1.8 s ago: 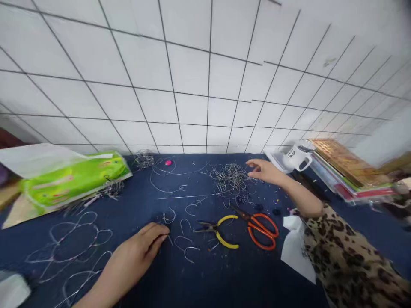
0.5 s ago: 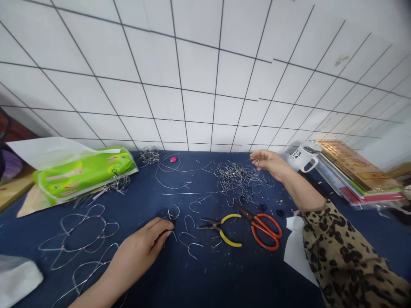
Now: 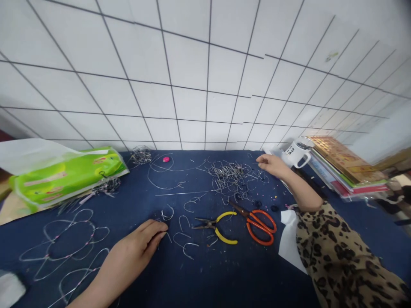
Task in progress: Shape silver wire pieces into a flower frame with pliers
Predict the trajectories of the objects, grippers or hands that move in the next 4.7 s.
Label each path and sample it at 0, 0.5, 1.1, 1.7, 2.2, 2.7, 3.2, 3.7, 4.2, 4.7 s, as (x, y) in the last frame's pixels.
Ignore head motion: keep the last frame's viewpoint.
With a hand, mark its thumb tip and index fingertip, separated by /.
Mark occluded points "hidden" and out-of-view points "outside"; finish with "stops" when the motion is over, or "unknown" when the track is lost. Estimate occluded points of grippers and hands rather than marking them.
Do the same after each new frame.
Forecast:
tangled bunch of silver wire pieces: (232, 177) (232, 177) (232, 177) (233, 178) (253, 173) (250, 172) (246, 172) (222, 182) stops
left hand: (164, 233)/(169, 227) (165, 235)/(168, 227) (165, 234)/(169, 228) (164, 234)/(169, 228) (164, 234)/(168, 228) (165, 234)/(169, 228) (164, 233)/(169, 228) (159, 231)/(167, 226) (159, 231)/(167, 227) (156, 232)/(165, 228)
right hand: (259, 165)/(258, 162) (268, 169)/(266, 166) (259, 182)/(257, 181) (261, 183)/(256, 180) (269, 161)/(267, 160) (270, 151)/(268, 149) (265, 150)/(264, 148) (258, 160)/(258, 153) (239, 166)/(236, 164) (242, 156)/(240, 154)

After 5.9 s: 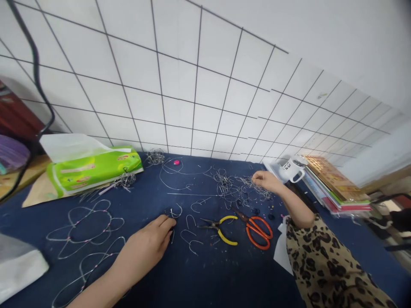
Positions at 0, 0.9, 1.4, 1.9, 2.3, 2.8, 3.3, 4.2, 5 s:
tangled bunch of silver wire pieces: (243, 186) (256, 176) (249, 188) (237, 191) (240, 192) (249, 187) (249, 192) stops
left hand: (170, 229)/(177, 225) (170, 229)/(176, 224) (168, 232)/(178, 226) (178, 226)/(185, 219) (223, 193)/(224, 191) (234, 187)/(236, 182) (236, 188)/(234, 190) (235, 184)/(233, 184) (234, 182)/(232, 185)
right hand: (255, 181)/(254, 181) (275, 168)/(274, 165) (274, 164)/(272, 161) (250, 176)/(249, 173) (244, 196)/(240, 189) (242, 184)/(238, 184) (240, 187)/(236, 186) (239, 187)/(234, 185) (238, 189)/(235, 189)

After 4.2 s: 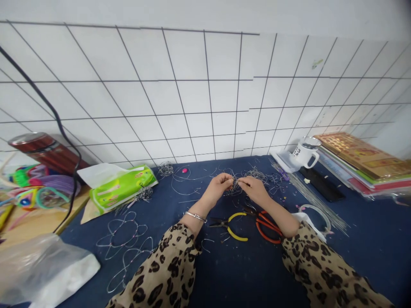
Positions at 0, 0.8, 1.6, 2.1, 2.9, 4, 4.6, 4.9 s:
tangled bunch of silver wire pieces: (234, 186) (233, 188) (232, 185) (228, 184) (225, 182) (235, 186) stops
left hand: (234, 181)/(233, 181) (232, 180)/(233, 182) (225, 174)/(225, 177) (219, 172)/(219, 175) (212, 170)/(212, 174) (232, 183)/(236, 184) (230, 181)/(232, 183) (231, 183)/(234, 180)
right hand: (241, 183)/(236, 182) (238, 186)/(237, 186) (241, 183)/(240, 186) (236, 189)/(234, 190) (239, 188)/(235, 187) (245, 175)/(239, 179) (244, 178)/(239, 179) (243, 180)/(239, 179)

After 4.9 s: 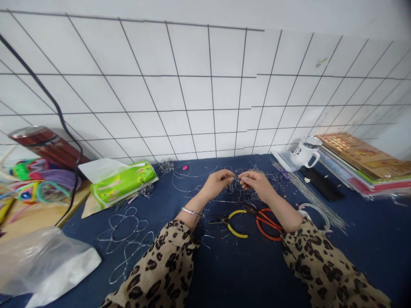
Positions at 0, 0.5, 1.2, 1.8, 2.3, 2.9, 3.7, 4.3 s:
left hand: (232, 180)/(235, 178) (234, 181)/(237, 178) (232, 177)/(235, 185) (231, 174)/(232, 181) (235, 176)/(235, 182) (229, 172)/(231, 175) (237, 182)/(240, 184) (236, 185)/(237, 188)

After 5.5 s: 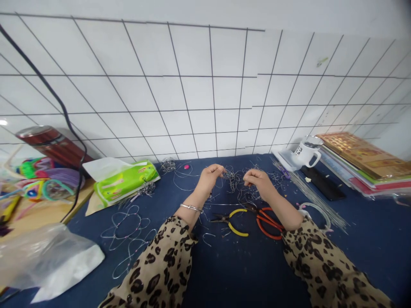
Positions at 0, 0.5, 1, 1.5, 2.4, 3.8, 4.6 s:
left hand: (222, 168)/(226, 172) (238, 183)/(238, 188) (227, 173)/(229, 178) (215, 167)/(218, 171) (232, 174)/(232, 178) (227, 172)/(229, 175) (236, 180)/(236, 184)
right hand: (247, 177)/(247, 180) (240, 180)/(239, 183) (256, 169)/(255, 172) (263, 166)/(262, 169) (241, 187)/(239, 189) (249, 175)/(246, 175) (243, 179)/(241, 180)

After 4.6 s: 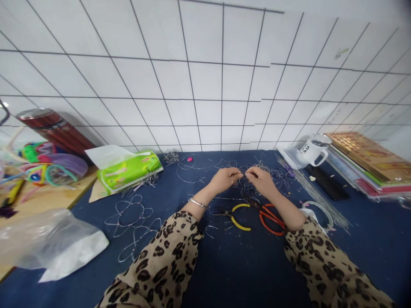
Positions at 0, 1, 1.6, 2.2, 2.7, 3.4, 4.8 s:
left hand: (242, 175)/(242, 179) (239, 178)/(241, 176) (240, 181)/(242, 180) (241, 176)/(241, 180) (236, 173)/(236, 176) (225, 165)/(226, 169) (237, 172)/(237, 174)
right hand: (249, 175)/(247, 176) (254, 170)/(252, 171) (253, 169)/(252, 172) (252, 170)/(251, 172) (262, 164)/(261, 166) (262, 164)/(261, 164) (248, 177)/(245, 179)

